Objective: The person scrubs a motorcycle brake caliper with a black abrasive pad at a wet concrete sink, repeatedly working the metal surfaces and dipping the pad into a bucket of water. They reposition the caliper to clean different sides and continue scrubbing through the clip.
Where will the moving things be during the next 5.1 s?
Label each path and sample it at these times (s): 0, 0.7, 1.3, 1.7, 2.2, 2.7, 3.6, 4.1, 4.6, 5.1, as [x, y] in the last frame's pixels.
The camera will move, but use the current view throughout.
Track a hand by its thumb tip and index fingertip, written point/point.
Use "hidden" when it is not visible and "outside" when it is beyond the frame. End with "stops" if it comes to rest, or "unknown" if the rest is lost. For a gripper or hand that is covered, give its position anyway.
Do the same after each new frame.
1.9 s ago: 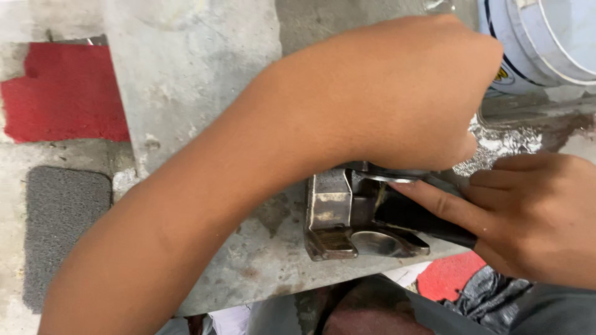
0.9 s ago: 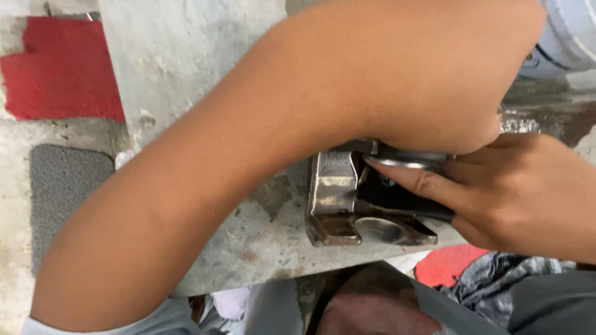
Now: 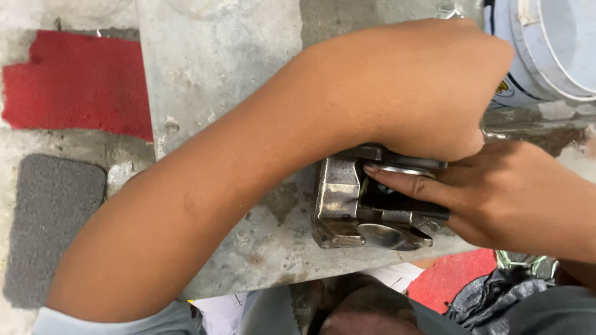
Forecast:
black abrasive pad: [400, 197] [479, 221] [410, 204] [402, 202] [406, 203] [392, 201] [399, 204] [419, 213] [416, 210] [435, 223]
left hand: [442, 128]/[439, 110] [474, 126]/[470, 82] [445, 112]/[445, 95] [448, 120]/[452, 94] [449, 122]/[455, 101] [440, 130]/[433, 109] [441, 127]/[441, 110] [439, 126]/[437, 113] [440, 131]/[435, 120] [447, 136]/[443, 115]
right hand: [468, 207]/[393, 173] [473, 213]/[415, 178] [479, 206]/[410, 171] [463, 202]/[388, 169] [461, 211]/[391, 172] [450, 216]/[382, 172] [459, 213]/[386, 176] [489, 220]/[415, 172] [488, 214]/[405, 179] [491, 218]/[410, 183]

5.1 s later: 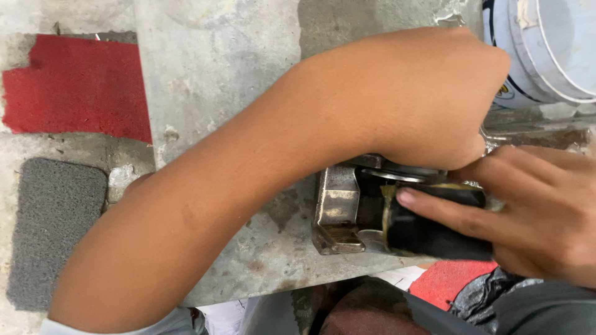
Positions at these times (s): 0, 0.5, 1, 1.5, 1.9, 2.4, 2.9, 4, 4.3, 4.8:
black abrasive pad: [436, 225] [387, 217] [386, 212] [580, 38] [585, 53] [558, 68] outside [569, 7] [556, 13] [537, 22]
metal brake caliper: [368, 200] [367, 201] [371, 197] [380, 184] stops
left hand: [446, 139]/[442, 118] [424, 139]/[400, 130] [426, 140]/[399, 135] [459, 112]/[450, 83] [503, 84]/outside [507, 76]/[574, 16] [521, 48]/[567, 13] [538, 73]/[483, 51] [520, 77]/[470, 64] [493, 132]/[438, 109]
right hand: [491, 219]/[409, 186] [437, 233]/[379, 190] [453, 209]/[382, 185] [563, 62]/[523, 77] [532, 83]/[546, 56] [536, 83]/outside [562, 59]/outside [571, 20]/[558, 13] [494, 80]/[480, 67] [509, 38]/[504, 28]

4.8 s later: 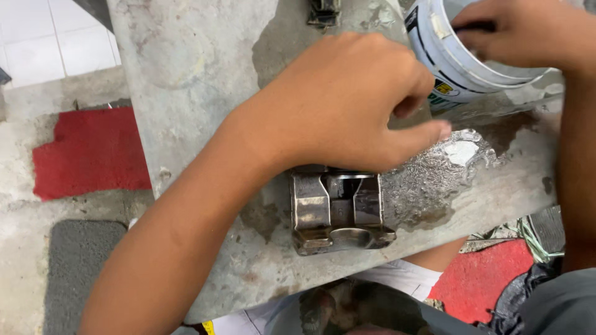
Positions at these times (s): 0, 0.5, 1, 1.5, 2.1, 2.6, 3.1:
black abrasive pad: [477, 26] [506, 114] [403, 186] [404, 186] [394, 186] [394, 184] [378, 184]
metal brake caliper: [340, 195] [343, 191] [344, 198] [344, 209] [352, 218] [351, 212] [345, 211]
left hand: [430, 127]/[382, 116] [421, 78]/[395, 72] [427, 73]/[412, 68] [443, 75]/[454, 62] [464, 89]/[448, 95] [448, 84]/[438, 87] [434, 89]/[431, 87]
right hand: [456, 44]/[451, 36] [478, 121]/[484, 101] [437, 194]/[377, 177] [449, 199]/[402, 185] [410, 191]/[373, 186] [434, 205]/[390, 186] [417, 194]/[371, 181]

